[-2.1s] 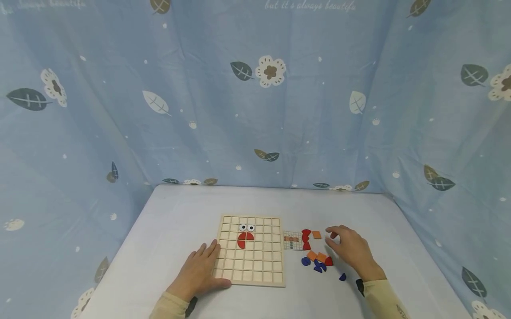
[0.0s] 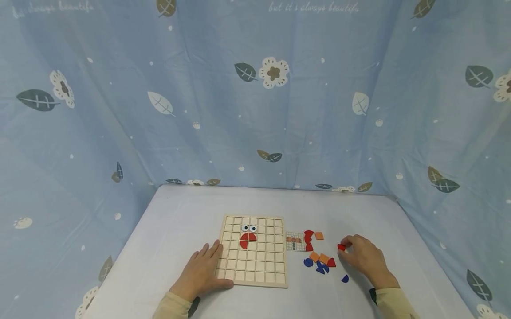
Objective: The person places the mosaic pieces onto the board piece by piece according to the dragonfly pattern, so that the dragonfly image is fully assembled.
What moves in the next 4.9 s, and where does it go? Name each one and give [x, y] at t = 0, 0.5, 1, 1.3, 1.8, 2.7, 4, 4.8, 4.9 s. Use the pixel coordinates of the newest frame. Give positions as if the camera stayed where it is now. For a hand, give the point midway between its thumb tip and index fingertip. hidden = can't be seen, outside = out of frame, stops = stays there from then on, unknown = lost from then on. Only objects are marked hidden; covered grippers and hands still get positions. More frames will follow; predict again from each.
red quarter-circle tile: [341, 247] [324, 238] [290, 235] [272, 238] [254, 243] stops
right hand: [342, 254] [322, 244] [288, 239] [270, 243] [250, 247] [250, 247] [306, 231] [319, 241] [319, 241]

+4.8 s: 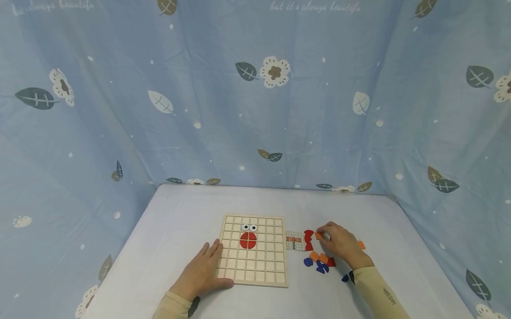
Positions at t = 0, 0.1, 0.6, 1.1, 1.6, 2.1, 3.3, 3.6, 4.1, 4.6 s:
orange square tile: [319, 236] [318, 236] [319, 236] [315, 231] [297, 232] [278, 232] [261, 236] stops
right hand: [319, 240] [319, 241] [320, 241] [315, 236] [295, 236] [275, 235] [259, 240] [259, 239] [270, 239] [306, 240]

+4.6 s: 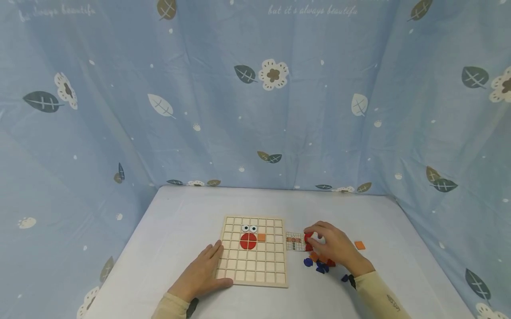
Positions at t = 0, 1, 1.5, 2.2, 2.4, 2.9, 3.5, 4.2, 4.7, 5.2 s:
orange square tile: [360, 245] [359, 246] [359, 246] [358, 248] [355, 247] [337, 239] [303, 238] [277, 243] [264, 245] [261, 246]
right hand: [306, 240] [359, 247] [361, 251] [360, 254] [357, 252] [338, 244] [303, 243] [275, 247] [262, 248] [261, 249]

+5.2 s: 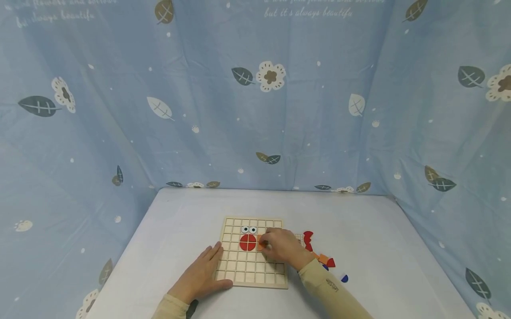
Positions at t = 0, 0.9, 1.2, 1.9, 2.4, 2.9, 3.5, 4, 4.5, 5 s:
orange square tile: hidden hidden hidden [313, 257] [313, 257] [314, 256] [306, 252] [289, 245] [267, 236] [243, 233]
right hand: [260, 250] [279, 242] [300, 243] [311, 259] [311, 260] [313, 261] [304, 256] [287, 249] [265, 241] [241, 236]

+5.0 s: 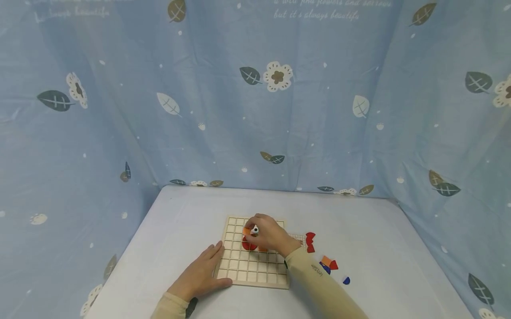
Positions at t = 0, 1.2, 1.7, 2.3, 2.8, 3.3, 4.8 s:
orange square tile: [246, 232] [237, 234] stops
right hand: [244, 235] [232, 237] [234, 234] [253, 231] [295, 239] [322, 257] [320, 260]

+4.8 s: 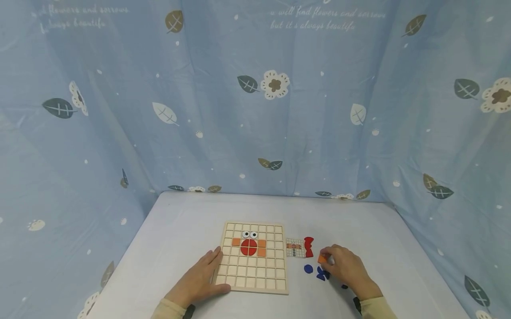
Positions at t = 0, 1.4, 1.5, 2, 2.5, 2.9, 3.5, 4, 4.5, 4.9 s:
orange square tile: [322, 260] [248, 244] [243, 244] [236, 248] stops
right hand: [321, 265] [244, 246] [240, 247] [231, 251] [231, 254] [231, 253] [248, 253] [289, 263] [324, 267] [333, 273]

